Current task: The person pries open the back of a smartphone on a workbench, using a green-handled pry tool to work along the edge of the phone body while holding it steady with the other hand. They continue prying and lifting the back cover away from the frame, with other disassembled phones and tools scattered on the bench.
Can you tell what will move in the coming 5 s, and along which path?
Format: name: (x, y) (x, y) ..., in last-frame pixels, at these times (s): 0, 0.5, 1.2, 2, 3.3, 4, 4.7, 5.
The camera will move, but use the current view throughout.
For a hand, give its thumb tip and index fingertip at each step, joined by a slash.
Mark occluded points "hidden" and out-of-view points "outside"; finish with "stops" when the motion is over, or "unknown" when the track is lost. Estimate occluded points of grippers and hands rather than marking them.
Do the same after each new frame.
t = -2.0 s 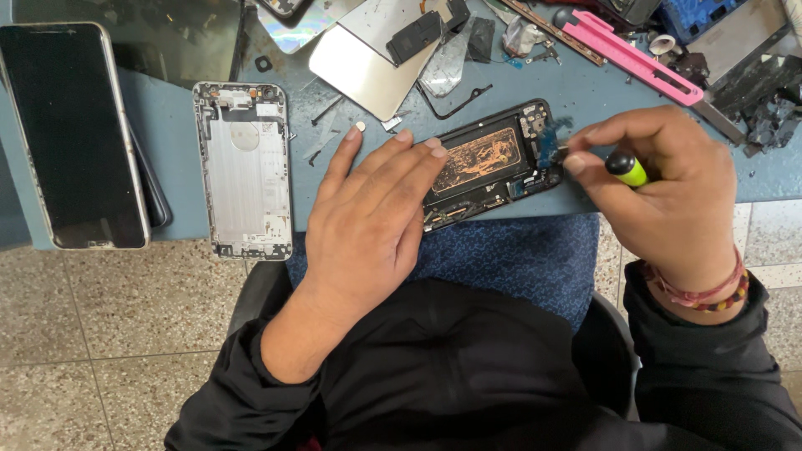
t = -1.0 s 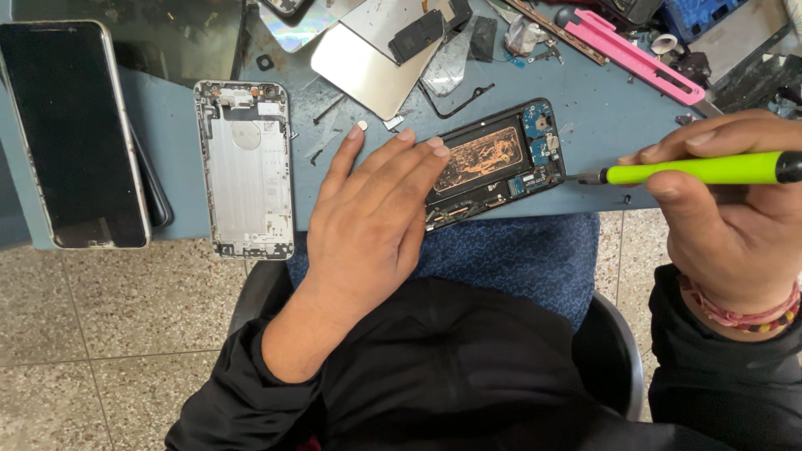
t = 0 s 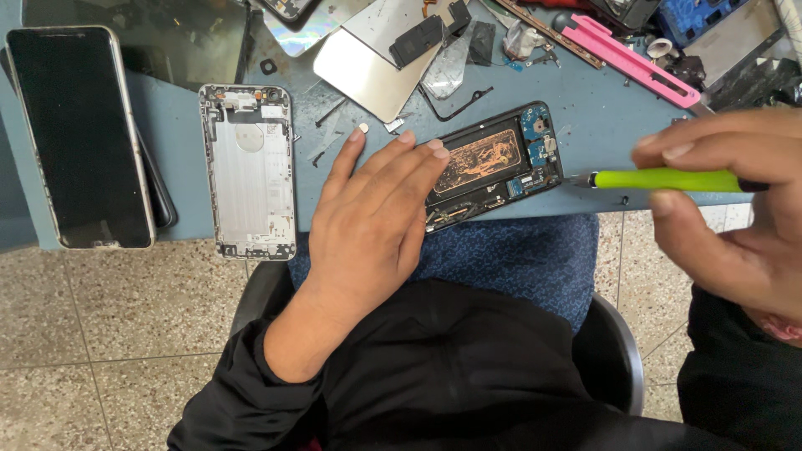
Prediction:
green-handled screwdriver: (674, 180) (664, 175) (646, 186) (629, 189) (642, 188) (660, 185) (676, 196) (678, 179)
right hand: (644, 205)/(673, 145) (655, 200)/(700, 120) (653, 205)/(659, 168) (622, 216)/(630, 194) (647, 230)/(647, 198) (657, 221)/(652, 182) (656, 233)/(668, 191) (663, 208)/(696, 169)

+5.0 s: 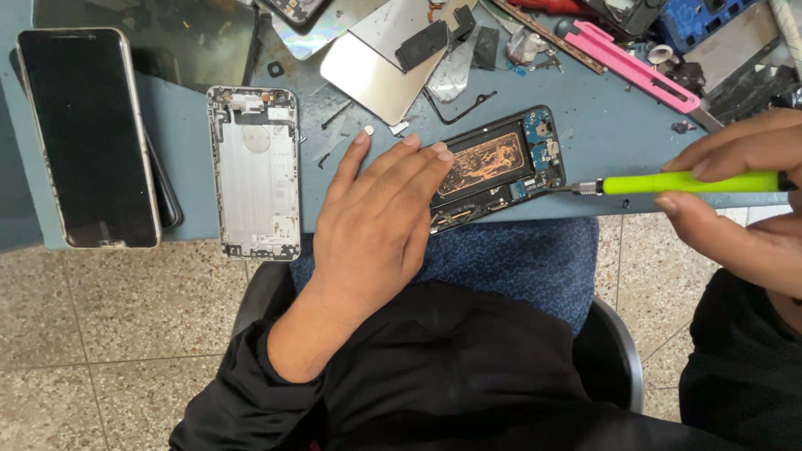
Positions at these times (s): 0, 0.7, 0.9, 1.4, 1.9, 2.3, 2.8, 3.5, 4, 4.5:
green-handled screwdriver: (677, 183) (647, 196) (659, 186) (653, 180) (620, 185) (651, 184) (635, 197) (647, 180) stops
right hand: (662, 212)/(694, 173) (651, 220)/(666, 214) (629, 232)/(649, 183) (628, 206)/(637, 159) (620, 216)/(631, 177) (627, 219)/(637, 166) (643, 208)/(617, 166) (616, 209)/(634, 155) (612, 230)/(623, 154) (627, 212)/(638, 156)

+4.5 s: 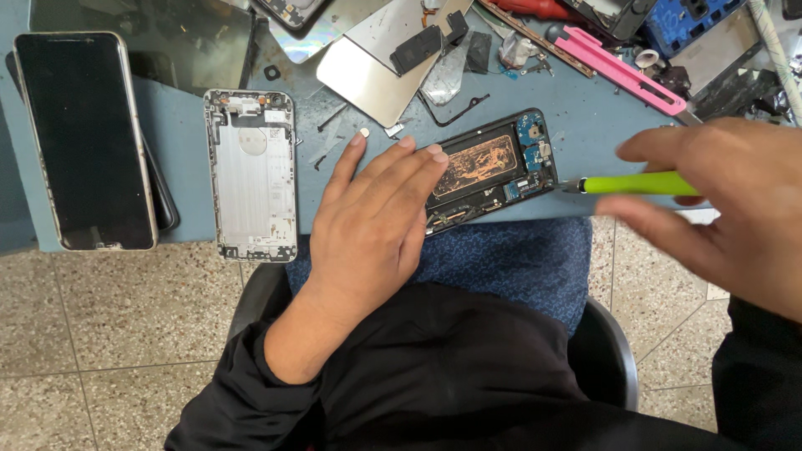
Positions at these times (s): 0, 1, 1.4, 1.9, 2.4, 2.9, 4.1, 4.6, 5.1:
green-handled screwdriver: (639, 184) (641, 185) (643, 184) (643, 183) (638, 183) (536, 204) (634, 184) stops
left hand: (415, 202)/(438, 156) (416, 201)/(438, 157) (418, 203)/(438, 156) (416, 203)/(438, 156) (415, 202)/(438, 156) (440, 203)/(442, 172) (433, 200)/(440, 173) (433, 200)/(439, 174) unknown
right hand: (619, 213)/(628, 158) (654, 218)/(656, 194) (654, 215)/(658, 201) (654, 211)/(660, 195) (657, 219)/(660, 206) (542, 236)/(562, 214) (639, 207)/(652, 196) (636, 208)/(648, 196) (641, 208)/(655, 196)

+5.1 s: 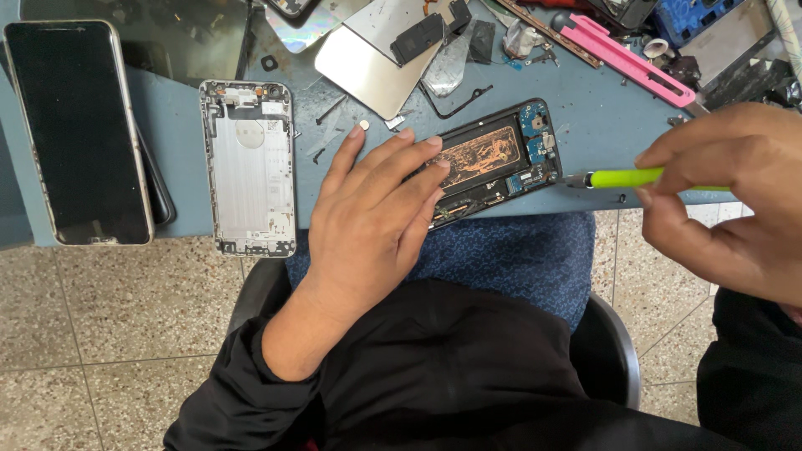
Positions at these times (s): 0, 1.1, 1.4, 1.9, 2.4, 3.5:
green-handled screwdriver: (644, 178) (630, 180) (630, 182) (653, 173) (649, 174) (630, 102)
right hand: (647, 203)/(661, 190) (644, 218)/(660, 197) (637, 214)/(642, 189) (642, 215)/(640, 167) (676, 210)/(668, 204) (638, 127)/(661, 132)

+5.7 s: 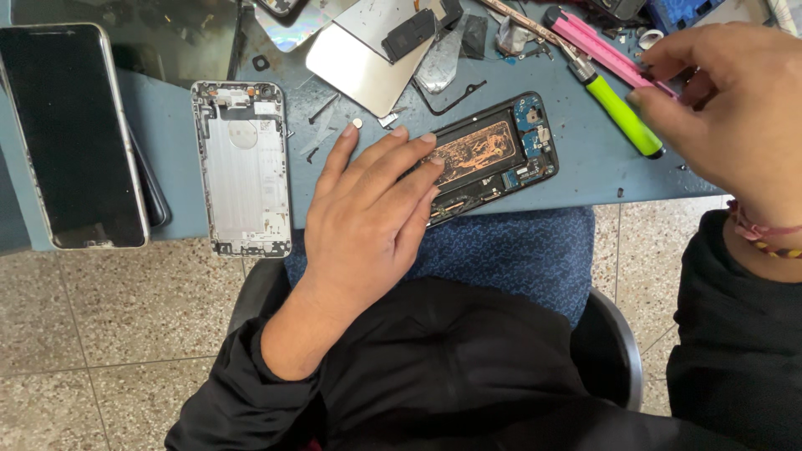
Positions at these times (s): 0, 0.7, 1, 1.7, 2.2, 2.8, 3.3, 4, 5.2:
pink utility knife: (620, 64) (747, 146) (741, 197) (714, 215) (713, 186) (716, 184) (715, 185) (708, 225) (734, 189)
right hand: (646, 90)/(657, 56) (737, 173)/(761, 164) (699, 205)/(719, 181) (612, 206)/(628, 197) (617, 196)/(625, 187) (625, 199)/(629, 189) (620, 199)/(627, 189) (607, 216)/(617, 209) (661, 180)/(665, 199)

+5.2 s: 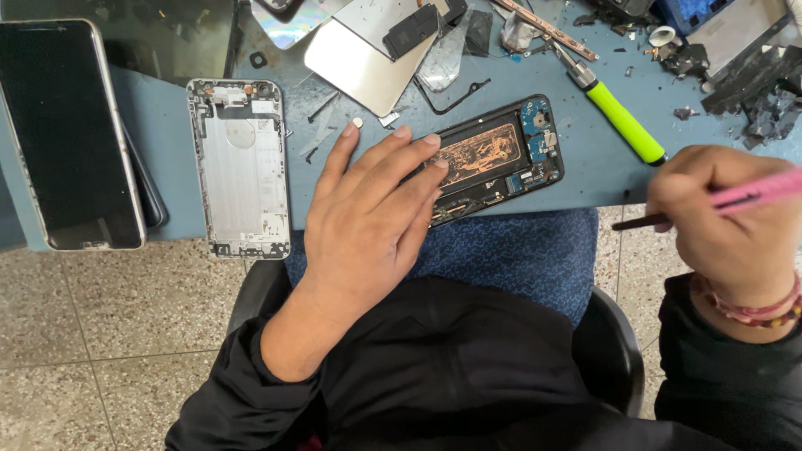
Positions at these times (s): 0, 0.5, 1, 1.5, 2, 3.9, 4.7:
pink utility knife: (746, 194) (710, 61) (700, 50) (700, 40) stops
right hand: (667, 180)/(671, 199) (676, 114)/(702, 100) (671, 100)/(700, 88) (689, 99)/(729, 77) (624, 117)/(644, 102) outside (621, 156)/(641, 109)

